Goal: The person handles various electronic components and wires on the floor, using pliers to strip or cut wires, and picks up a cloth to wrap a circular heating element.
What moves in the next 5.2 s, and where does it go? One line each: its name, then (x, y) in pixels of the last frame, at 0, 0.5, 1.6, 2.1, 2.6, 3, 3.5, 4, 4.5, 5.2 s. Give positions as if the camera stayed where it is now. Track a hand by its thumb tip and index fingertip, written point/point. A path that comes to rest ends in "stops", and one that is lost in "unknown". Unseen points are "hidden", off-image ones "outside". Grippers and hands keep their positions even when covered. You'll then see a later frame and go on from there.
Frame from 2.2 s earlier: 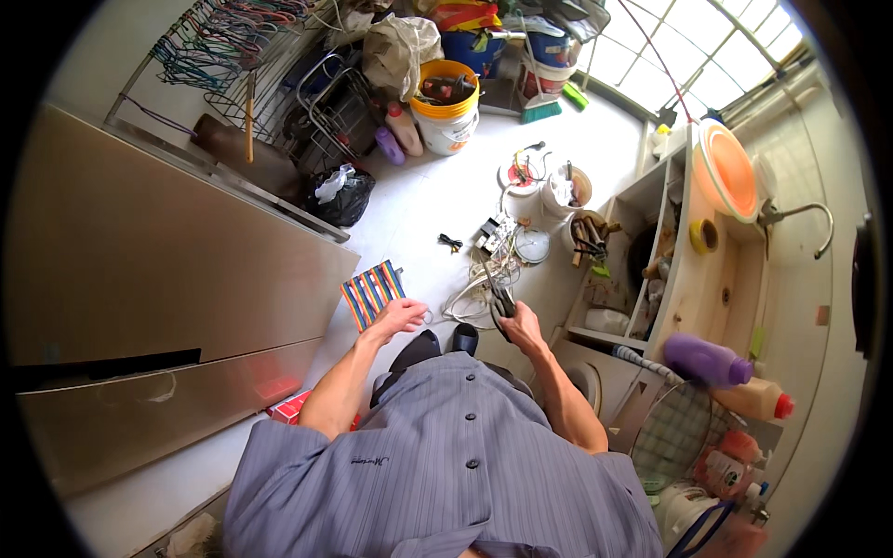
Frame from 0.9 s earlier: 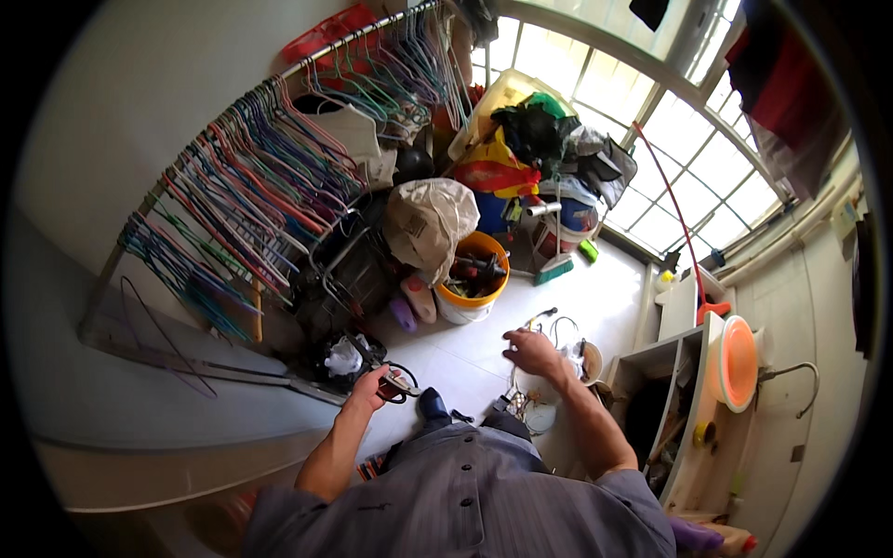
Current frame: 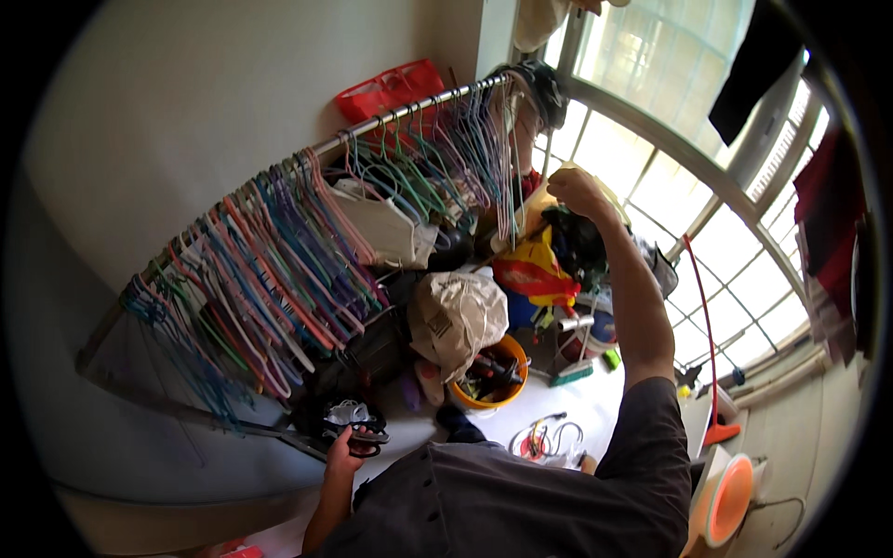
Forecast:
large black scissors: (364, 441) (383, 403) (417, 324) (419, 332) (415, 348) (423, 368) (426, 391) (411, 411) (374, 465) outside
silver utility knife: (368, 437) (395, 400) (449, 350) (450, 354) (444, 372) (453, 398) (451, 418) (437, 429) (392, 472) outside
pink towel: (522, 128) (522, 128) (502, 92) (465, 92) (497, 103) (623, 161) (626, 262) (530, 391) (408, 433) (432, 547)
black plastic bag: (540, 88) (540, 88) (476, 55) (420, 39) (486, 24) (550, 55) (521, 108) (521, 108) hidden hidden
left hand: (345, 426)/(355, 427) (366, 393)/(375, 391) (432, 332)/(434, 330) (435, 338)/(434, 336) (428, 355)/(431, 351) (437, 376)/(438, 368) (441, 394)/(444, 386) (414, 408)/(420, 404) (359, 467)/(369, 452) outside
right hand: (551, 186)/(553, 187) (524, 103)/(524, 98) (494, 44)/(491, 30) (439, 3)/outside outside (686, 43)/(701, 44) (692, 188)/(693, 180) (536, 379)/(530, 377) (402, 443)/(389, 438) (440, 457)/(435, 452)

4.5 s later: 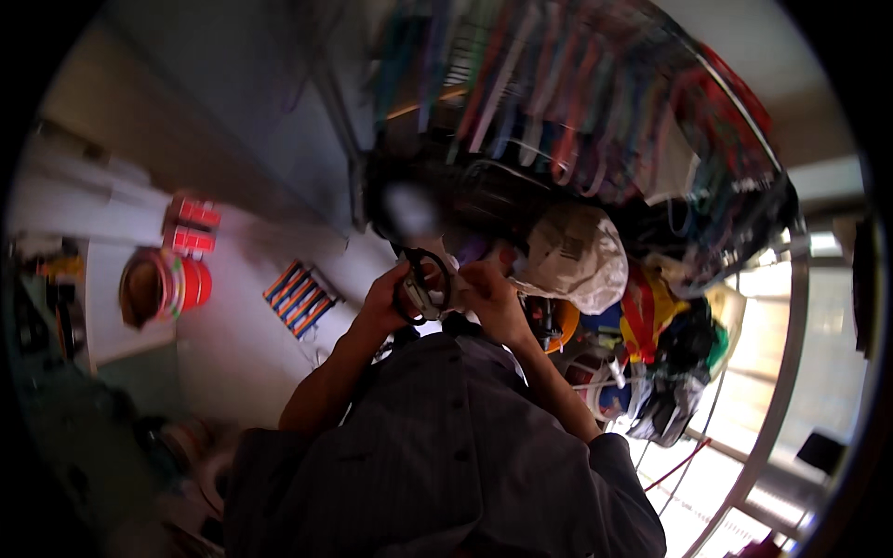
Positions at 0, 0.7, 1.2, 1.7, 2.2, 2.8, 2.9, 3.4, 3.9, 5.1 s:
large black scissors: (419, 276) (309, 417) (279, 470) (278, 516) (251, 496) (279, 468) (302, 450) (346, 373) (365, 396) (405, 423)
silver utility knife: (423, 297) (342, 408) (309, 443) (299, 480) (259, 440) (272, 405) (299, 387) (340, 318) (349, 341) (386, 393)
pink towel: (467, 286) (354, 370) (320, 394) (296, 435) (297, 412) (281, 341) (300, 350) (273, 371) (330, 352) (427, 321)
left hand: (406, 263)/(429, 262) (318, 415)/(320, 402) (294, 457)/(292, 447) (298, 499)/(291, 491) (269, 459)/(265, 454) (282, 420)/(278, 415) (304, 401)/(301, 396) (337, 335)/(339, 330) (359, 353)/(353, 352) (399, 401)/(400, 398)
right hand: (467, 291)/(464, 275) (447, 324)/(446, 316) (386, 312)/(379, 303) (262, 389)/(263, 390) (254, 451)/(272, 443) (282, 404)/(285, 399) (282, 400)/(289, 395) (272, 397)/(278, 395) (313, 389)/(317, 386) (376, 414)/(380, 415)

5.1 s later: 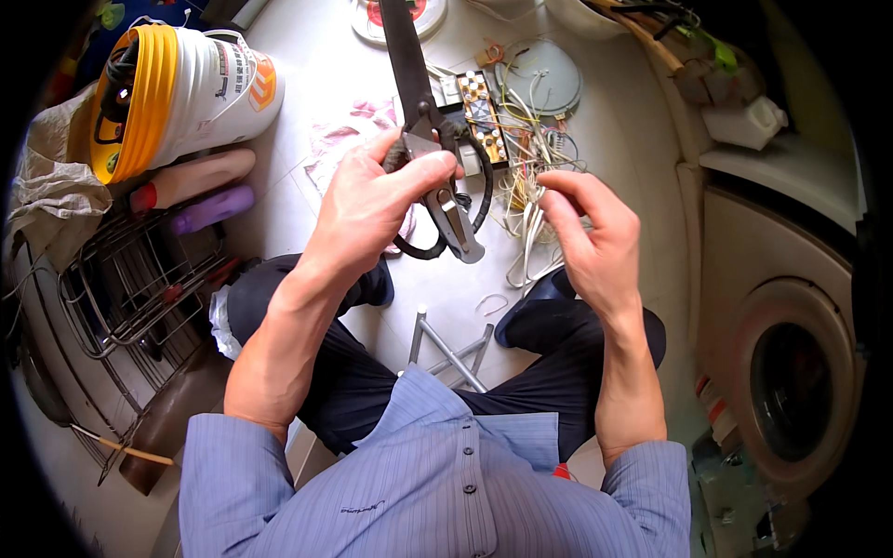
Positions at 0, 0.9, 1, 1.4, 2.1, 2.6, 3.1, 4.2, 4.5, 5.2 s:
large black scissors: (426, 126) (472, 188) (459, 175) (389, 197) (400, 160) (438, 168) stops
silver utility knife: (449, 212) (499, 228) (511, 201) (550, 230) (527, 247) (465, 248) (460, 251) (763, 348) (749, 531) (639, 378)
pink towel: (349, 151) (349, 151) (349, 151) (349, 151) (349, 151) (349, 151) (363, 168) (534, 250) (567, 511) (563, 362)
left hand: (446, 158)/(447, 153) (487, 211)/(498, 202) (468, 208)/(479, 197) (406, 210)/(406, 204) (406, 173)/(407, 172) (415, 170)/(412, 160) (357, 163)/(354, 158) (286, 170)/(313, 151) (245, 367)/(260, 333) (543, 340)/(547, 305)
right hand: (551, 195)/(549, 179) (499, 215)/(508, 189) (509, 213)/(518, 187) (545, 252)/(562, 218) (521, 264)/(532, 227) (472, 270)/(472, 231) (461, 267)/(461, 235) (754, 311)/(753, 302) (762, 513)/(771, 504) (631, 379)/(627, 377)

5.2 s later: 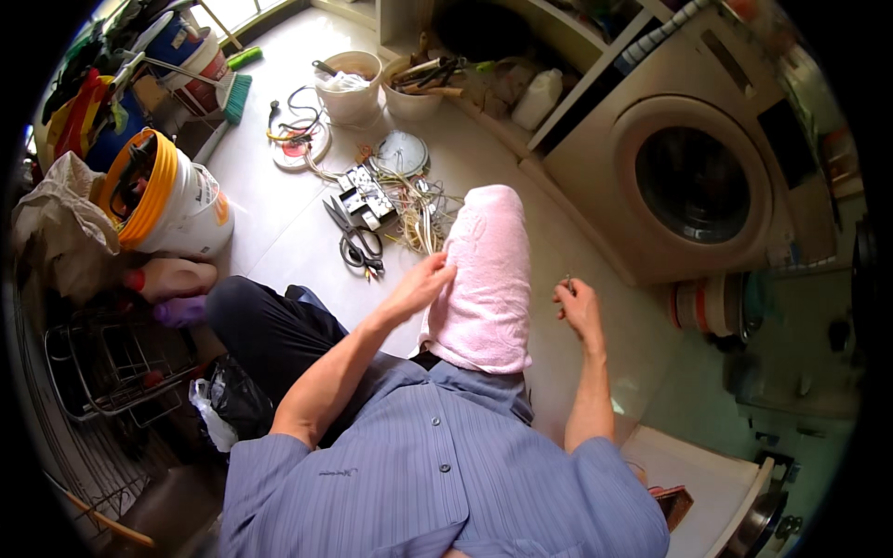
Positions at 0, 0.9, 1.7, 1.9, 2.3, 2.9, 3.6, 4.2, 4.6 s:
silver utility knife: (569, 285) hidden hidden (581, 322) hidden hidden hidden (604, 212) (452, 193)
pink towel: (484, 283) (518, 306) (506, 310) (510, 311) (499, 311) (485, 308) (534, 313) (521, 320) (521, 320)
left hand: (455, 267)/(451, 258) (514, 253)/(533, 269) (503, 255)/(527, 267) (502, 256)/(524, 269) (504, 254)/(524, 265) (471, 268)/(462, 284) (507, 265)/(502, 275) (434, 285)/(430, 279) (344, 223)/(345, 215)
right hand: (562, 288)/(562, 295) (556, 306)/(540, 304) (547, 302)/(543, 311) (574, 314)/(567, 323) (494, 305)/(493, 314) (494, 327)/(491, 335) (550, 317)/(541, 319) (596, 201)/(594, 198) (453, 199)/(456, 203)

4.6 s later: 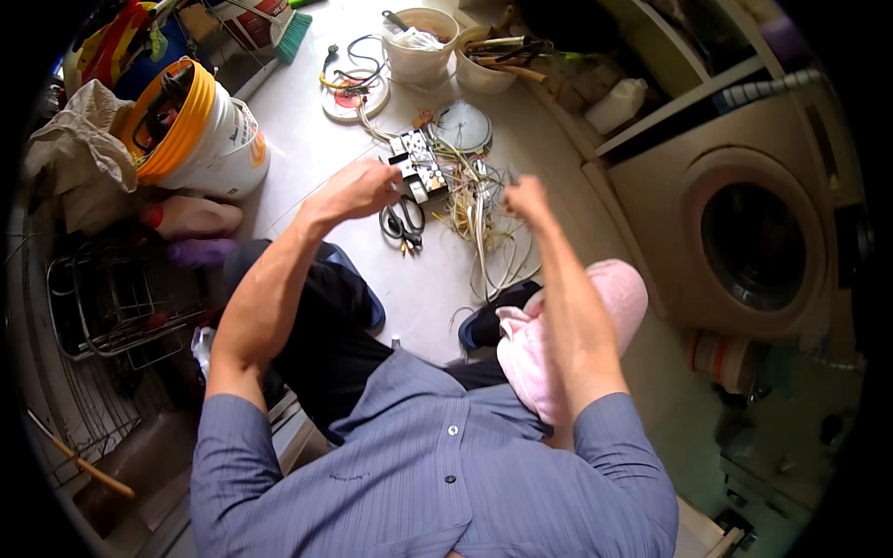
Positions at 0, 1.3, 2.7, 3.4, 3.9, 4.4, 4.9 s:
silver utility knife: (512, 184) (512, 131) (489, 133) (476, 139) (480, 141) (453, 132) (451, 143)
white cable bundle: (480, 223) (451, 94) (446, 137) (435, 139) (433, 137) stops
thin yellow-green wire: hidden hidden (477, 115) (455, 104) (456, 99) (442, 83) (453, 93)
left hand: (393, 197)/(396, 187) (420, 102)/(435, 108) (451, 150)/(460, 162) (446, 144)/(449, 151) (438, 138)/(442, 143) (432, 132)/(441, 135) (436, 137)/(447, 141)
right hand: (512, 191)/(514, 195) (487, 132)/(480, 138) (468, 131)/(461, 139) (450, 146)/(446, 151) (455, 150)/(450, 151) (454, 141)/(456, 133) (448, 152)/(455, 138)

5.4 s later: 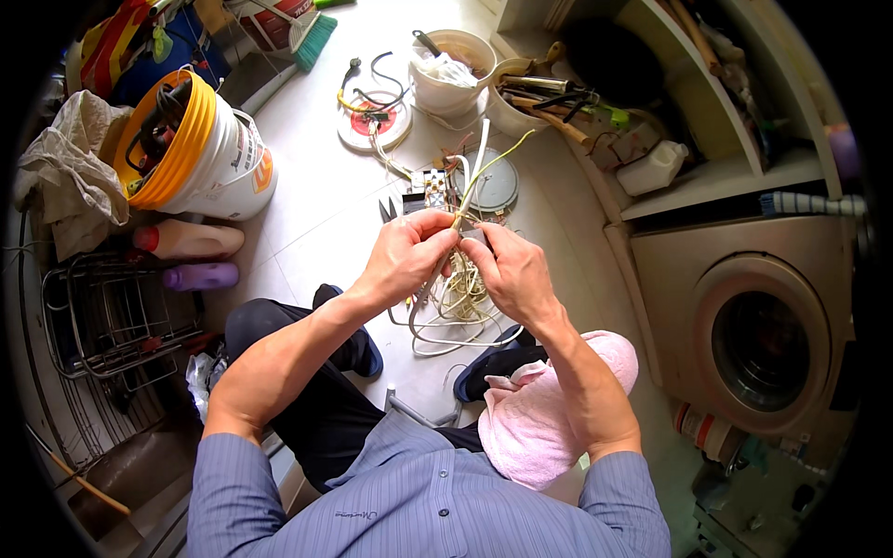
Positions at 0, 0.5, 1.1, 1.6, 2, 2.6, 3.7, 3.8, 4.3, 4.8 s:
silver utility knife: (474, 234) (475, 227) (471, 234) (492, 223) (509, 215) (486, 244) (503, 223) (495, 226) (518, 206) (505, 218)
white cable bundle: (452, 240) (449, 234) (444, 236) (441, 288) (431, 252) (450, 240) (462, 246) (461, 246) (458, 248) (408, 210)
thin yellow-green wire: (483, 170) (474, 175) (454, 180) (474, 267) (452, 205) (470, 165) (472, 202) (474, 201) (508, 191) (479, 196)
left hand: (457, 233)/(467, 231) (456, 227)/(461, 230) (448, 239)/(454, 240) (436, 276)/(443, 280) (425, 253)/(435, 252) (454, 224)/(457, 220) (459, 237)/(467, 240) (460, 242)/(465, 244) (457, 231)/(456, 235) (414, 181)/(425, 181)
right hand: (471, 244)/(478, 234) (473, 234)/(484, 225) (469, 239)/(474, 230) (544, 201)/(544, 205) (484, 218)/(481, 225) (462, 249)/(462, 251) (474, 228)/(468, 232) (467, 231)/(463, 236) (491, 212)/(491, 221) (482, 219)/(482, 230)

